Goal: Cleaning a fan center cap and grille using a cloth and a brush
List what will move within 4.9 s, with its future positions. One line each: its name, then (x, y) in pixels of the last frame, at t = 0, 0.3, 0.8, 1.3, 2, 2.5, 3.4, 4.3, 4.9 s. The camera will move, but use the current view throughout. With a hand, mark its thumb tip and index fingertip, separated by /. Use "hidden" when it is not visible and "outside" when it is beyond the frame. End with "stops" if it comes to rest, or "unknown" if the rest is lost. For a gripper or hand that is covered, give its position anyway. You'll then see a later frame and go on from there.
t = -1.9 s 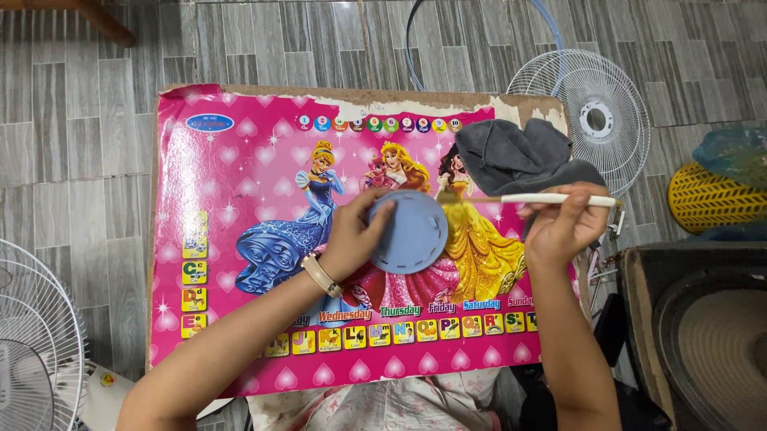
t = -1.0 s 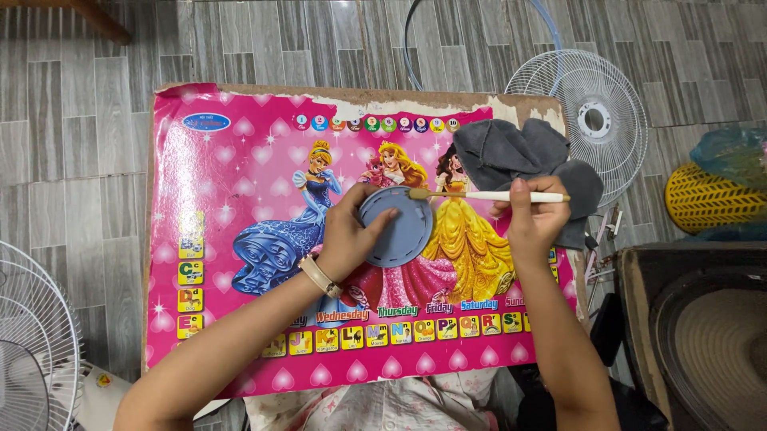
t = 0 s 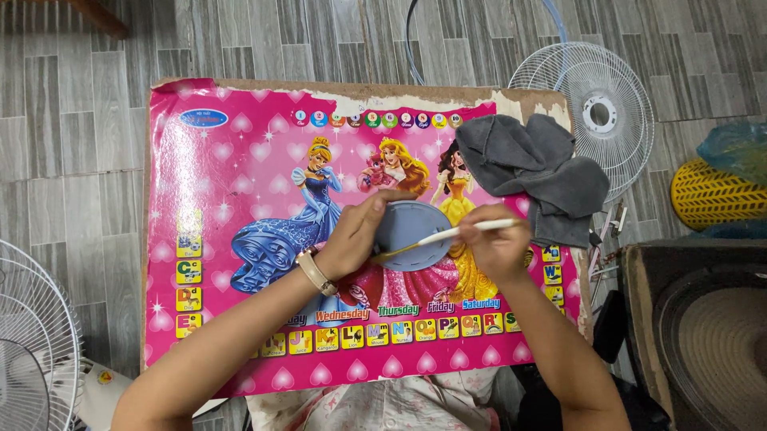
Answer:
round blue fan center cap: (410, 236) (406, 240) (408, 240) (408, 241) (406, 242) (408, 242) (409, 248) (407, 246) (406, 207)
white-handled brush: (446, 236) (470, 223) (465, 221) (460, 224) (469, 231) (468, 233) (505, 203) (488, 224) (484, 210)
left hand: (379, 197)/(413, 194) (384, 203)/(405, 206) (393, 207)/(405, 207) (393, 208)/(404, 209) (394, 206)/(404, 210) (394, 206)/(404, 211) (400, 211)/(410, 214) (397, 210)/(407, 213) (380, 194)/(388, 187)
right hand: (460, 220)/(466, 224) (492, 206)/(492, 211) (492, 200)/(491, 208) (480, 203)/(476, 212) (481, 210)/(484, 215) (473, 214)/(476, 223) (531, 177)/(527, 188) (500, 199)/(503, 207) (497, 191)/(499, 196)

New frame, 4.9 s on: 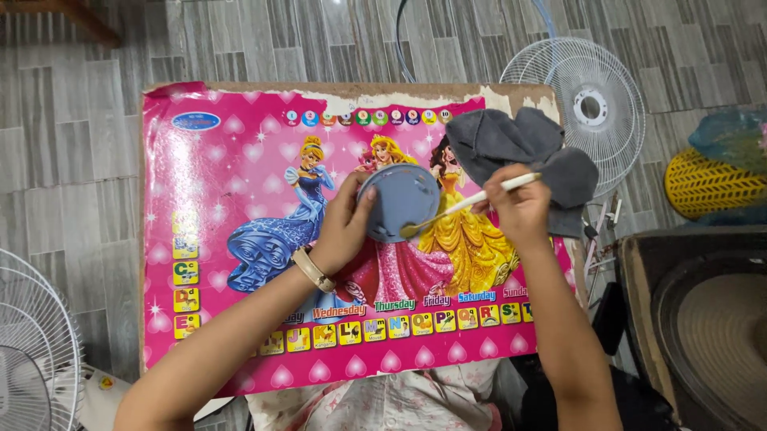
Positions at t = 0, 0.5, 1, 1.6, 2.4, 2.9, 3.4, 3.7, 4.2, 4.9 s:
round blue fan center cap: (398, 204) (375, 192) (355, 183) (374, 197) (382, 269) (380, 270) (397, 256) (397, 224) (379, 227) (375, 224)
white-handled brush: (471, 202) (507, 183) (468, 182) (419, 181) stops
dark gray cloth: (525, 153) (525, 153) (525, 153) (521, 160) (487, 204) (469, 205) (619, 273) (520, 244) (517, 211) (524, 223)
left hand: (371, 193)/(379, 185) (350, 180)/(351, 168) (291, 168)/(332, 156) (315, 170)/(360, 164) (387, 208)/(396, 216) (393, 216)/(395, 231) (390, 211)/(392, 234) (351, 178)/(390, 180) (328, 196)/(394, 193) (344, 204)/(382, 159)
right hand: (487, 184)/(490, 189) (559, 167)/(548, 166) (419, 232)/(390, 225) (482, 162)/(488, 130) (404, 274)/(405, 262) (407, 295)/(396, 281) (731, 334)/(731, 310) (473, 255)/(510, 247) (399, 251)/(408, 223) (407, 263)/(407, 258)

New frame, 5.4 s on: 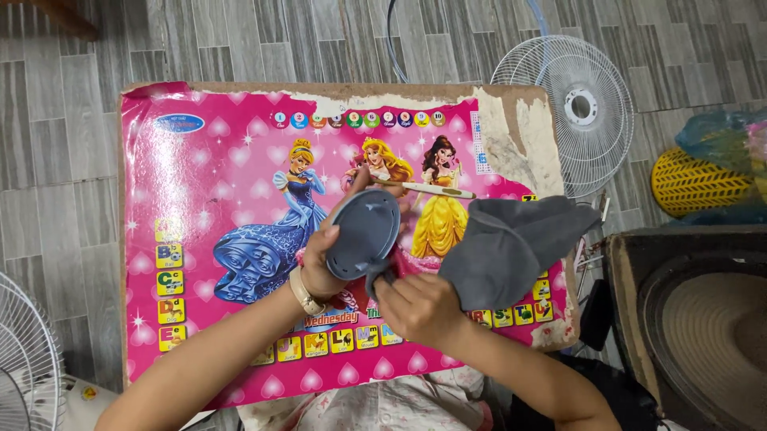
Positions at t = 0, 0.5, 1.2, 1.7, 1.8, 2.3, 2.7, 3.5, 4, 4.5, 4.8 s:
round blue fan center cap: (362, 235) (361, 237) (348, 260) (351, 270) (349, 264) (366, 268) (383, 275) (392, 295) (385, 298) (404, 249) (381, 252)
dark gray cloth: (513, 245) (507, 251) (483, 288) (482, 305) (479, 305) (518, 282) (524, 276) (542, 263) stops
left hand: (334, 228)/(367, 165) (338, 242)/(352, 171) (348, 303)/(357, 220) (355, 315)/(356, 236) (352, 306)/(354, 225) (347, 273)/(363, 199) (371, 271)/(392, 209) (402, 244)/(433, 259) (404, 239)/(435, 270) (365, 252)/(399, 221) (348, 237)/(391, 215)
right hand: (385, 281)/(386, 279) (388, 278)/(383, 268) (370, 313)/(366, 293) (368, 332)/(361, 312) (370, 324)/(365, 302) (402, 271)/(393, 249) (414, 259)/(405, 242) (444, 256)/(432, 250) (434, 283)/(437, 255) (445, 244)/(450, 237) (419, 254)/(424, 253)

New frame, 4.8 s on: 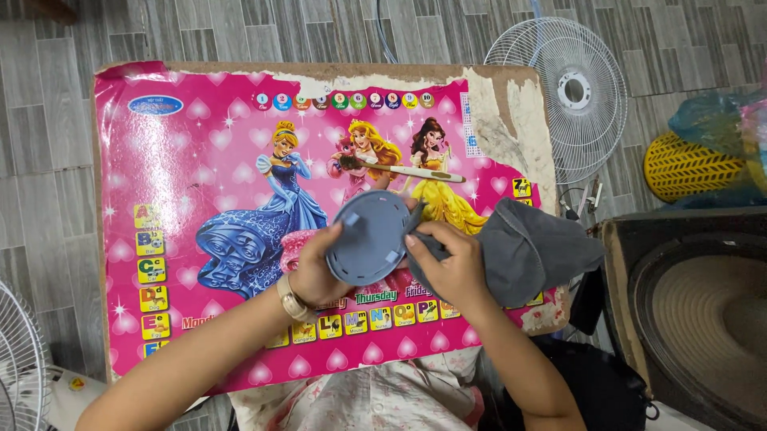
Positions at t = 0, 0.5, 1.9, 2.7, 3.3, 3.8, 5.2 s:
round blue fan center cap: (369, 237) (367, 249) (370, 249) (378, 261) (376, 254) (380, 260) (386, 266)
dark gray cloth: (530, 249) (527, 249) (528, 248) (518, 247) (526, 247) (536, 241) (545, 242)
left hand: (335, 222)/(380, 199) (348, 198)/(402, 203) (341, 223)/(397, 189) (363, 212)/(402, 227) (363, 203)/(409, 216) (354, 200)/(413, 223) (377, 216)/(426, 231)
right hand: (409, 239)/(414, 237) (409, 253)/(405, 242) (458, 225)/(455, 219) (401, 280)/(389, 268) (403, 247)/(400, 240) (411, 248)/(402, 240) (436, 256)/(436, 246)

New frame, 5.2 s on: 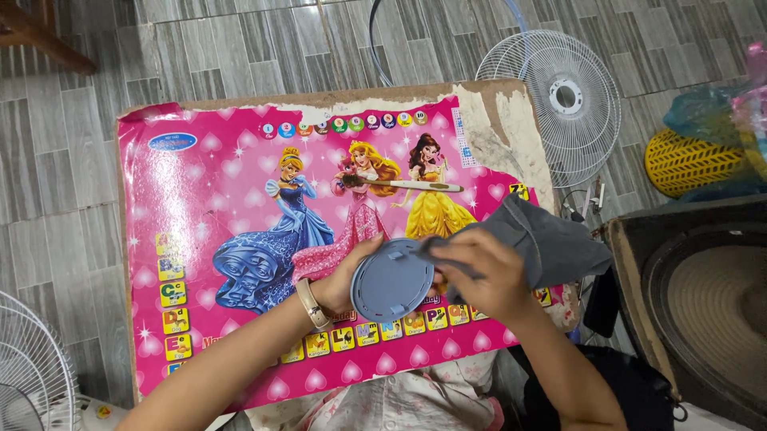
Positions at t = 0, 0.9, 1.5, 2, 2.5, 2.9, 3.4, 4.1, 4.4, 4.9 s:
round blue fan center cap: (392, 280) (390, 278) (391, 286) (393, 273) (386, 269) (390, 271) (373, 273) (395, 290) (390, 294) (383, 288)
dark gray cloth: (539, 243) (528, 244) (517, 263) (512, 257) (504, 257) (526, 246) (499, 244) (520, 269) (517, 311) (564, 369)
left hand: (379, 232)/(428, 244) (374, 243)/(412, 227) (371, 266)/(416, 231) (367, 254)/(419, 226) (367, 246)/(409, 219) (368, 240)/(410, 217) (347, 241)/(387, 223) (374, 250)/(418, 239) (373, 255)/(420, 246) (355, 241)/(406, 233)
right hand: (438, 266)/(437, 255) (432, 281)/(422, 272) (404, 352)/(389, 337) (386, 297)/(377, 270) (407, 321)/(391, 306) (450, 259)/(437, 241) (413, 274)/(396, 256) (431, 293)/(417, 279) (419, 321)/(402, 298) (609, 424)/(609, 383)

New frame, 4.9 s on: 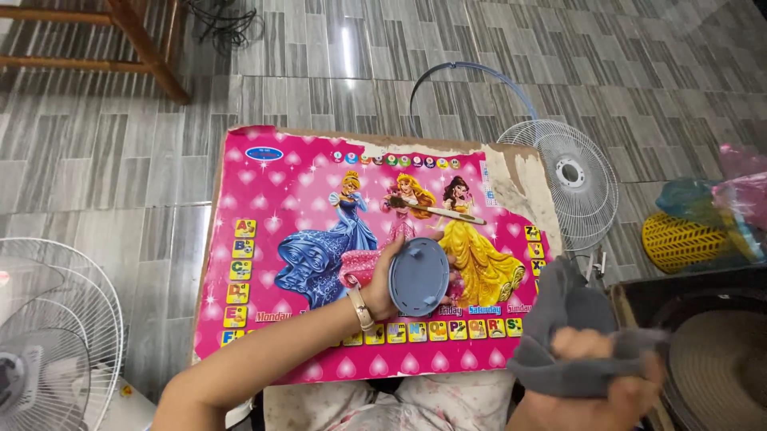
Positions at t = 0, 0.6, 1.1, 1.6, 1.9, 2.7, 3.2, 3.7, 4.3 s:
round blue fan center cap: (418, 277) (416, 268) (417, 282) (429, 268) (438, 305) (459, 297) (462, 312) (443, 294) (424, 292)
dark gray cloth: (573, 335) (530, 306) (520, 308) (579, 299) (517, 297) (548, 260) (507, 311) (516, 298) (519, 299)
left hand: (401, 233)/(442, 234) (414, 243)/(445, 228) (418, 256)/(453, 238) (389, 224)/(446, 225) (420, 279)/(440, 286) (444, 299)/(463, 280) (456, 325)/(474, 305) (425, 285)/(457, 265) (419, 272)/(450, 254)
right hand: (609, 376)/(609, 346) (424, 292)/(432, 276) (409, 314)/(411, 301) (621, 314)/(604, 277) (519, 300)/(507, 277) (549, 323)/(524, 307) (498, 304)/(491, 293) (531, 287)/(525, 270) (428, 311)/(432, 286)

